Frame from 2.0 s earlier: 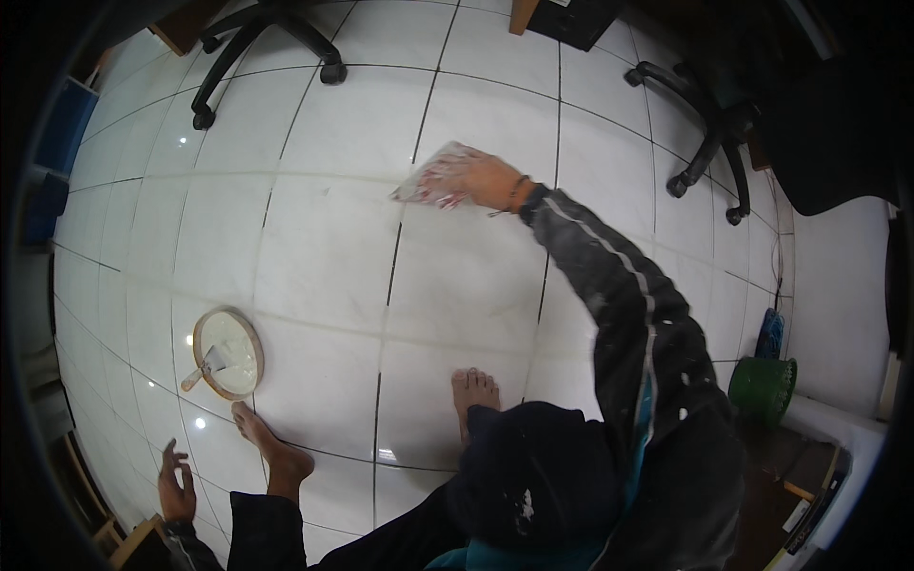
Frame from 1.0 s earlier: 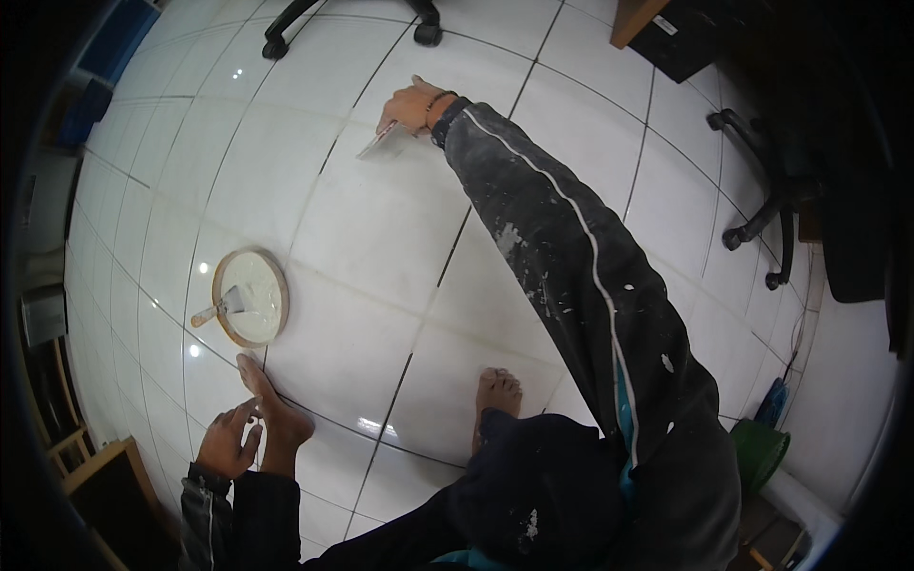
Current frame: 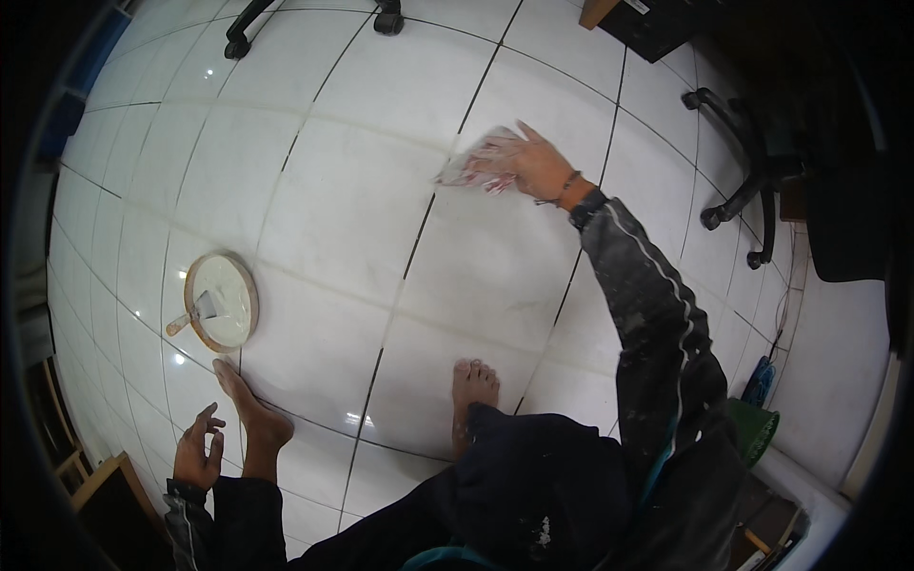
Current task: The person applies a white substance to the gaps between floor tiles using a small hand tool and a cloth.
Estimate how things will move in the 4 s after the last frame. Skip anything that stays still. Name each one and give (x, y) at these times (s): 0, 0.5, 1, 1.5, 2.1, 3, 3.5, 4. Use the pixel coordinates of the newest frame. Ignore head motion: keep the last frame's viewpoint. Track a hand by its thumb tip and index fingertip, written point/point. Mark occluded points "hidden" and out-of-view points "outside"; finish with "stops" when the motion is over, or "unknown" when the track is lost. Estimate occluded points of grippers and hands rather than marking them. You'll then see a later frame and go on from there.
red plastic grout spreader: (480, 163) (498, 142) (458, 221) (481, 169) (506, 140) (497, 219) (498, 170) (489, 170)
right hand: (511, 175)/(481, 165) (520, 160)/(491, 147) (483, 220)/(459, 223) (508, 181)/(480, 169) (528, 175)/(520, 159) (536, 238)/(498, 225) (532, 169)/(501, 175) (520, 174)/(488, 161)

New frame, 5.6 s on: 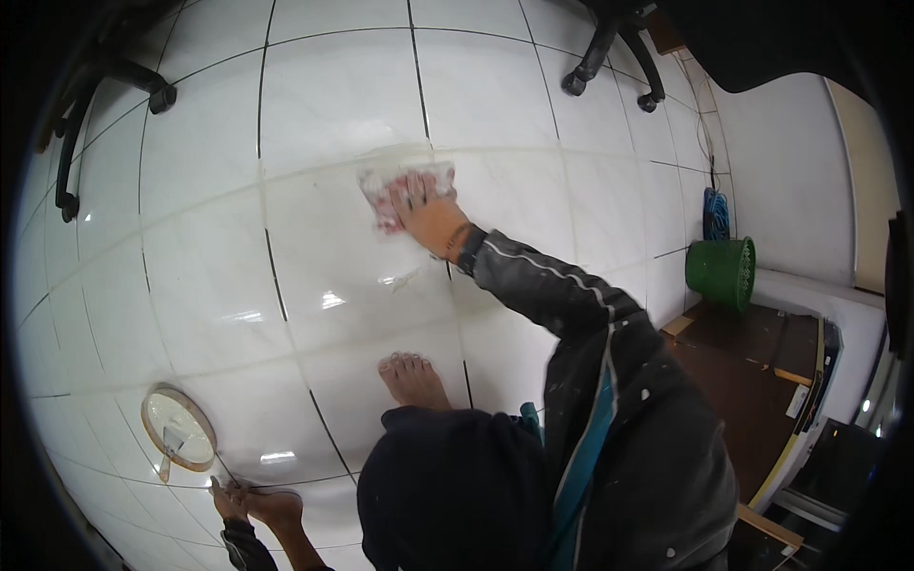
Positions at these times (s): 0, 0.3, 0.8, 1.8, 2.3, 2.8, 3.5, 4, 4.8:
red plastic grout spreader: (400, 193) (439, 149) (321, 214) (411, 82) (391, 88) (416, 114) (451, 181) (424, 188) (336, 142)
round bowl of white grout: (180, 427) (180, 422) (180, 418) (238, 330) stops
left hand: (211, 473)/(223, 478) (201, 452)/(205, 451) (208, 454)/(197, 448) (225, 409)/(212, 396) (210, 416)/(195, 400) (211, 404)/(197, 386) (215, 424)/(199, 408) (216, 419)/(202, 403) (222, 425)/(206, 408)
right hand: (413, 205)/(405, 173) (475, 184)/(450, 153) (351, 228)/(346, 218) (398, 104)/(408, 88) (382, 103)/(386, 69) (451, 123)/(428, 112) (480, 205)/(448, 174) (430, 213)/(417, 185) (329, 178)/(319, 139)

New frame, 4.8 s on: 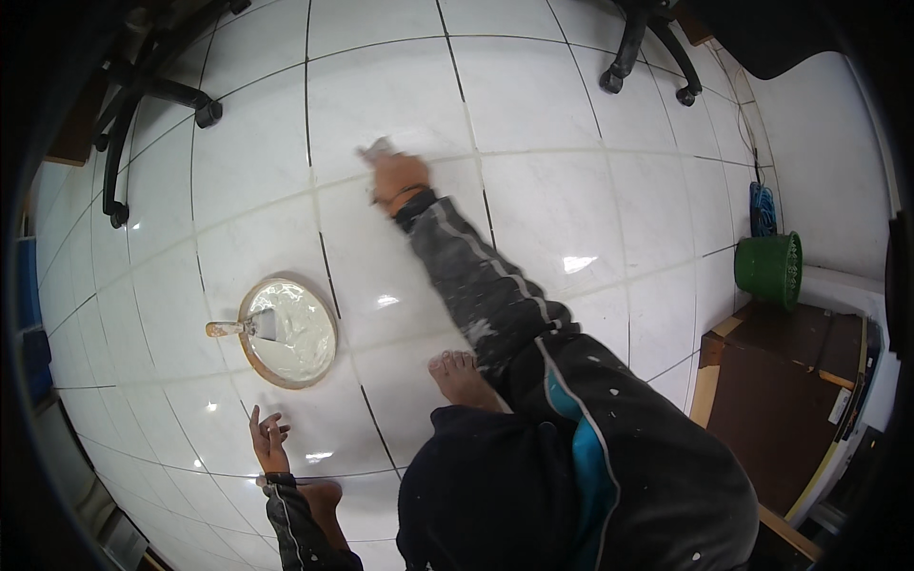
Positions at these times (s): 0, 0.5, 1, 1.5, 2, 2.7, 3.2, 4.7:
red plastic grout spreader: (376, 153) (442, 251) (523, 222) (514, 137) (513, 172) (517, 143) (461, 185) (607, 225)
round bowl of white grout: (288, 331) (288, 331) (288, 331) (288, 331) (288, 331) (288, 331) (288, 331) (292, 312)
left hand: (270, 422)/(255, 407) (264, 424)/(247, 409) (255, 422)/(237, 404) (274, 421)/(260, 406) (261, 424)/(247, 409) (264, 422)/(250, 406) (264, 420)/(250, 405) (260, 361)/(253, 349)
right hand: (372, 187)/(359, 151) (475, 273)/(428, 255) (546, 239)/(510, 224) (514, 154)/(509, 124) (528, 193)/(500, 169) (516, 160)/(510, 129) (465, 208)/(436, 184) (618, 224)/(615, 225)

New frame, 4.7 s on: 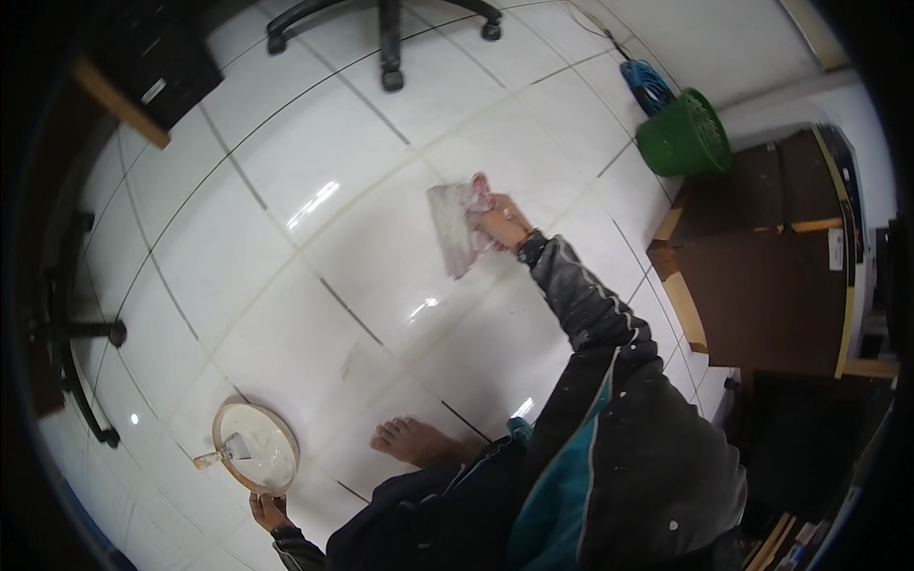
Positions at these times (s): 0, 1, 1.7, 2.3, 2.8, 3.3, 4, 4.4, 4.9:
red plastic grout spreader: (461, 224) (485, 235) (436, 266) (426, 273) (386, 361) (402, 278) (408, 336) (410, 317) (477, 251)
round bowl of white grout: (256, 447) (278, 403) (356, 347) stops
metal putty knife with wooden handle: (226, 453) (226, 453) (273, 377) (338, 398) (346, 404) (367, 409) (374, 425) (371, 412) (354, 386)
left hand: (264, 489)/(255, 482) (256, 436)/(252, 430) (251, 399)/(243, 381) (334, 424)/(345, 417) (347, 423)/(369, 419) (370, 440)/(392, 433) (378, 461)/(401, 451) (366, 440)/(387, 432) (349, 410)/(358, 400)
right hand: (471, 217)/(471, 218) (517, 237)/(485, 236) (454, 261)/(449, 248) (451, 286)/(442, 269) (419, 361)/(390, 361) (432, 302)/(420, 292) (463, 331)/(421, 336) (443, 327)/(418, 308) (487, 239)/(481, 214)

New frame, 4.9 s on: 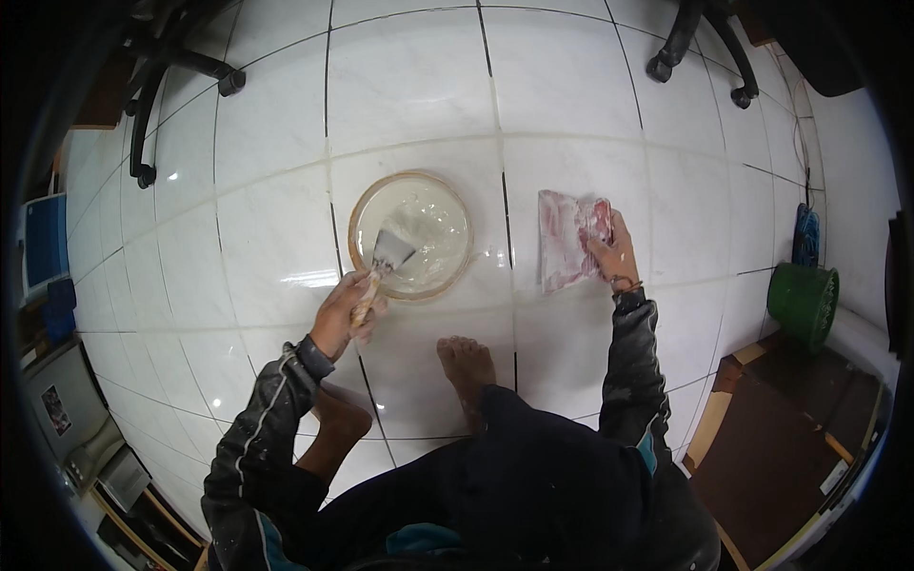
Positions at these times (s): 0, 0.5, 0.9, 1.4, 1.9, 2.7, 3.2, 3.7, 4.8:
round bowl of white grout: (411, 236) (411, 236) (408, 251) (460, 257) (462, 245) (457, 270) (424, 259) (424, 266) (260, 340)
metal putty knife with wooden handle: (383, 264) (440, 264) (456, 249) (466, 262) (476, 239) (494, 287) (472, 287) (498, 277) (391, 245)
left hand: (362, 280)/(377, 279) (433, 298)/(429, 285) (350, 263)/(344, 246) (401, 269)/(397, 247) (406, 264)/(401, 241) (403, 284)/(404, 257) (363, 252)/(376, 239) (363, 243)/(378, 238) (212, 366)/(228, 342)
right hand: (588, 235)/(598, 211) (450, 291)/(445, 277) (483, 279)/(479, 257) (461, 305)/(464, 288) (472, 264)/(477, 265) (516, 292)/(505, 288) (496, 300)/(484, 290) (522, 291)/(505, 284) (407, 256)/(399, 248)

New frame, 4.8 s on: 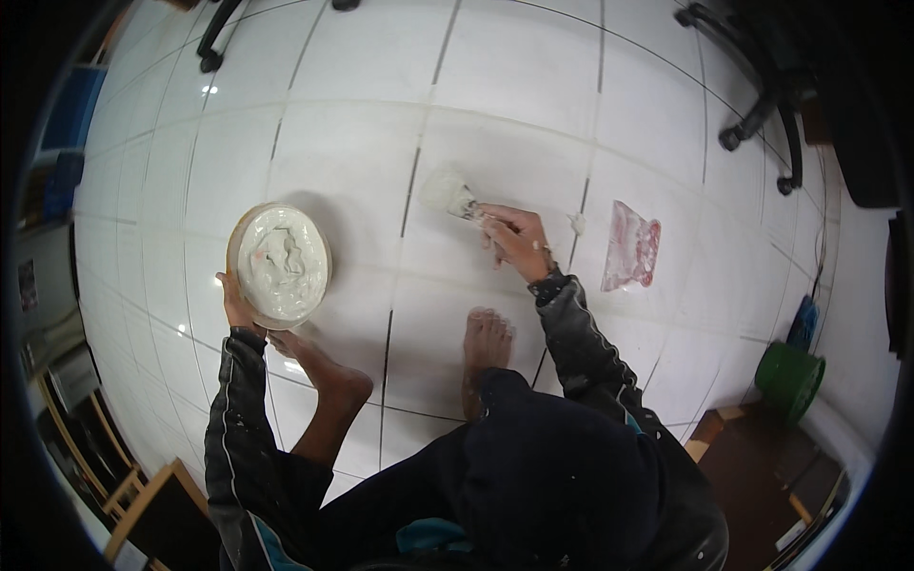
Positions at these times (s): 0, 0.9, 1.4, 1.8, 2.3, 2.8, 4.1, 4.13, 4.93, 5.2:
round bowl of white grout: (280, 264) (282, 289) (271, 276) (263, 243) (259, 241) (260, 242) (269, 241) (269, 243) (227, 237) (242, 203)
metal putty knife with wooden handle: (468, 208) (337, 135) (264, 117) (264, 103) (224, 115) (221, 105) (252, 133) (247, 131) (228, 236) (266, 197)
left hand: (219, 274)/(245, 254) (233, 303)/(260, 286) (228, 300)/(247, 286) (221, 264)/(240, 257) (225, 268)/(242, 262) (224, 267)/(242, 260) (234, 273)/(253, 264) (234, 275)/(252, 266) (205, 266)/(218, 262) (209, 225)/(211, 219)
right hand: (492, 222)/(480, 213) (348, 138)/(347, 133) (272, 118)/(273, 119) (268, 97)/(267, 105) (230, 119)/(231, 114) (221, 105)/(221, 101) (265, 139)/(259, 131) (262, 140)/(256, 131) (238, 260)/(240, 256) (273, 215)/(280, 211)

